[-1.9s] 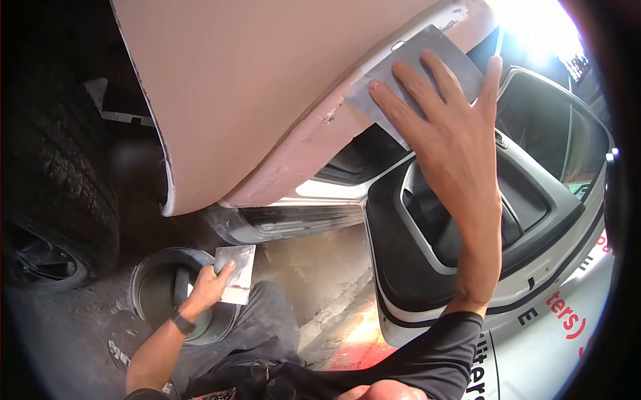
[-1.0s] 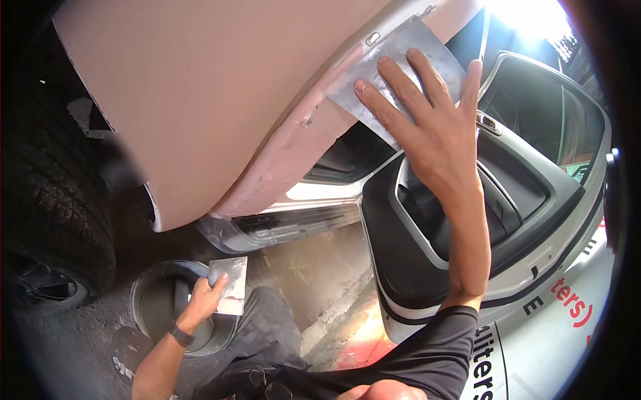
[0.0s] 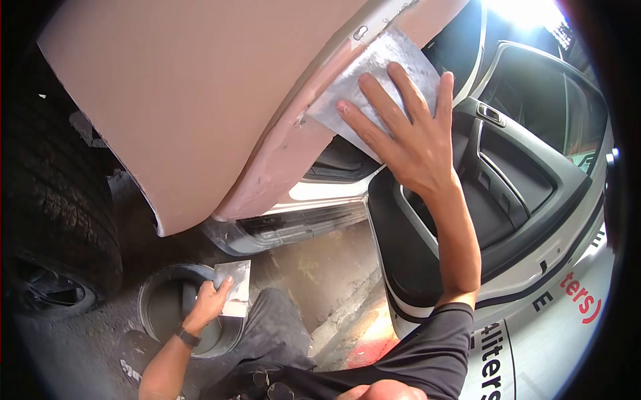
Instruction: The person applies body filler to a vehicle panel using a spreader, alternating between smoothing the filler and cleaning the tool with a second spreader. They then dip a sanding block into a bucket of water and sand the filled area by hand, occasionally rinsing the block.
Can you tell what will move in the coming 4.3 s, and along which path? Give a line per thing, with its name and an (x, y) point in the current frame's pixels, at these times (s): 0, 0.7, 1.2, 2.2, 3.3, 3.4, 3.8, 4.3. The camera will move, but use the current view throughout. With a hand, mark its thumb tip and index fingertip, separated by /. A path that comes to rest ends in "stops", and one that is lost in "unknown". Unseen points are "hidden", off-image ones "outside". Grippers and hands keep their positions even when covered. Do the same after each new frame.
metal filler spreader: (375, 93) (377, 73) (373, 70) (371, 74) (343, 127) (343, 132) (338, 117) (348, 118)
right hand: (368, 129)/(345, 101) (373, 104)/(352, 82) (385, 94)/(345, 75) (389, 98)/(335, 74) (334, 168)/(314, 144) (332, 170)/(313, 145) (333, 149)/(309, 130) (336, 152)/(317, 133)

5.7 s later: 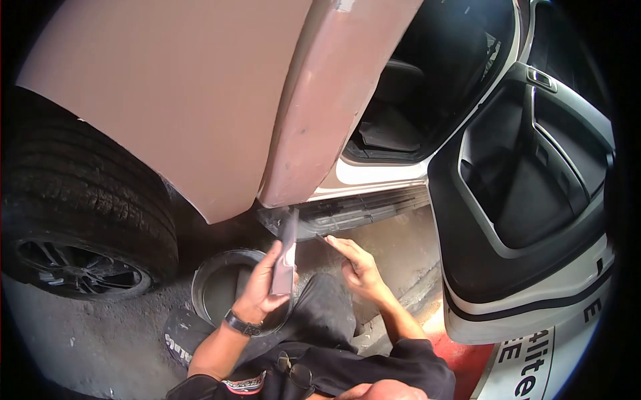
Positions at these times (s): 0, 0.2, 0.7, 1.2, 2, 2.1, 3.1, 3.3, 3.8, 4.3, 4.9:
metal filler spreader: (333, 243) (341, 259) (325, 271) (356, 234) (407, 184) (452, 128) outside outside (435, 11) outside outside
metal filler spreader: (286, 254) (292, 251) (279, 231) (286, 234) (271, 236) (278, 248) (275, 255) (276, 256) (276, 256) (278, 259) (280, 260)
left hand: (275, 242)/(292, 254) (281, 241)/(294, 242) (267, 229)/(276, 252) (272, 230)/(282, 223) (263, 235)/(272, 244) (275, 244)/(280, 256) (273, 251)/(279, 259) (274, 251)/(278, 261) (274, 251)/(277, 263) (278, 253)/(278, 266) (279, 255)/(278, 269)
right hand: (345, 266)/(328, 240) (346, 275)/(339, 257) (335, 290)/(316, 278) (357, 259)/(339, 240) (404, 226)/(386, 199) (450, 163)/(427, 127) (442, 25)/(391, 4) (418, 12)/outside (457, 29)/(404, 9) outside outside

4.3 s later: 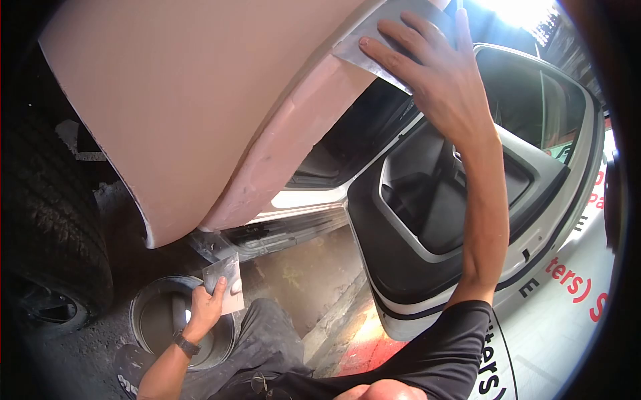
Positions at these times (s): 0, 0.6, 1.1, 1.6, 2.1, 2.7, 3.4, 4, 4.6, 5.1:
metal filler spreader: (395, 40) (391, 36) (383, 46) (412, 76) (381, 45) (407, 86) (348, 174) (311, 222) (469, 43) (409, 6)
metal filler spreader: (223, 284) (224, 285) (223, 285) (223, 284) (224, 286) (226, 288) (233, 261) (244, 225) (245, 288) (243, 286)
left hand: (225, 278)/(223, 291) (225, 279)/(222, 294) (224, 279)/(221, 294) (224, 278)/(220, 293) (225, 281)/(220, 295) (228, 283)/(220, 298) (233, 278)/(219, 260) (239, 241)/(238, 226) (246, 284)/(248, 289) (242, 283)/(246, 286)
right hand: (408, 59)/(367, 39) (405, 61)/(378, 38) (400, 70)/(371, 49) (418, 90)/(388, 70) (395, 68)/(365, 45) (411, 106)/(388, 76) (340, 203)/(339, 176) (308, 259)/(293, 240) (488, 74)/(446, 31) (421, 9)/outside

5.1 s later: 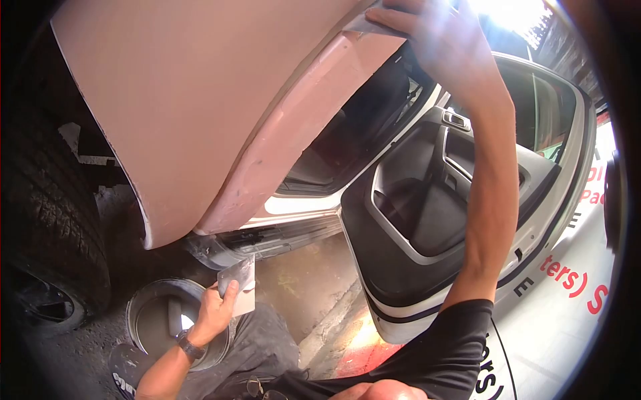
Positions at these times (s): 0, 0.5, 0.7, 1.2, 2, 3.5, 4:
metal filler spreader: (386, 17) (392, 41) (413, 53) (378, 30) (408, 63) (406, 35) (388, 22)
right hand: (396, 19)/outside (429, 59)/(383, 37) (437, 72)/(401, 47) (412, 32)/(378, 17) (427, 83)/(395, 61) (417, 32)/(410, 3) outside

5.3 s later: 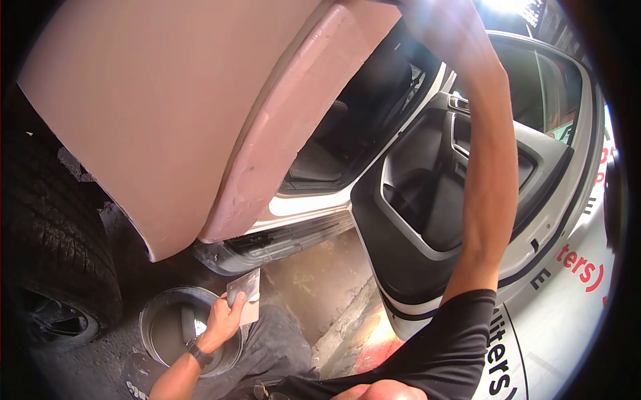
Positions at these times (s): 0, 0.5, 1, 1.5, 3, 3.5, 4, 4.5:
metal filler spreader: hidden (390, 36) (399, 39) (330, 199) hidden (408, 5) hidden hidden
metal filler spreader: (243, 297) (240, 297) (244, 297) (220, 210) (240, 304) stops
left hand: (244, 294)/(244, 300) (241, 293)/(241, 300) (243, 293)/(243, 300) (193, 232)/(202, 209) (237, 301)/(240, 311) (235, 299)/(238, 311) (237, 301)/(237, 316) (232, 298)/(233, 316)
right hand: outside (384, 32)/(383, 19) (402, 70)/(388, 31) (335, 241)/(317, 218) outside (419, 7)/outside outside (415, 10)/outside

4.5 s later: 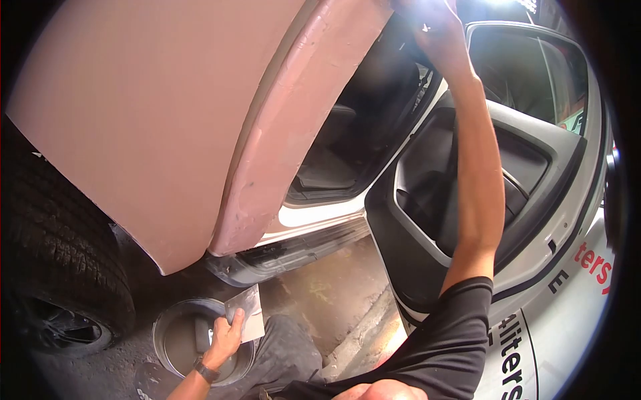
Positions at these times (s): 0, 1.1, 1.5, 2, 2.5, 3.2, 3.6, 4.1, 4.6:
metal filler spreader: hidden (385, 9) (427, 35) (336, 257) (292, 263) (285, 289) (285, 293) (305, 293) (299, 282)
metal filler spreader: (244, 314) (249, 318) (248, 318) (247, 315) (293, 302) (247, 287) (252, 286) (244, 290) (235, 290)
left hand: (241, 310)/(242, 327) (247, 315)/(248, 325) (246, 314)/(246, 327) (237, 303)/(246, 319) (277, 297)/(289, 295) (237, 286)/(243, 284) (248, 285)/(251, 313) (226, 289)/(237, 279) (228, 291)/(238, 292)
right hand: (403, 3)/outside (405, 2)/outside (444, 60)/(417, 30) (343, 261)/(345, 253) (287, 278)/(296, 266) (297, 306)/(280, 290) (287, 316)/(272, 303) (317, 313)/(307, 296) (313, 299)/(299, 280)

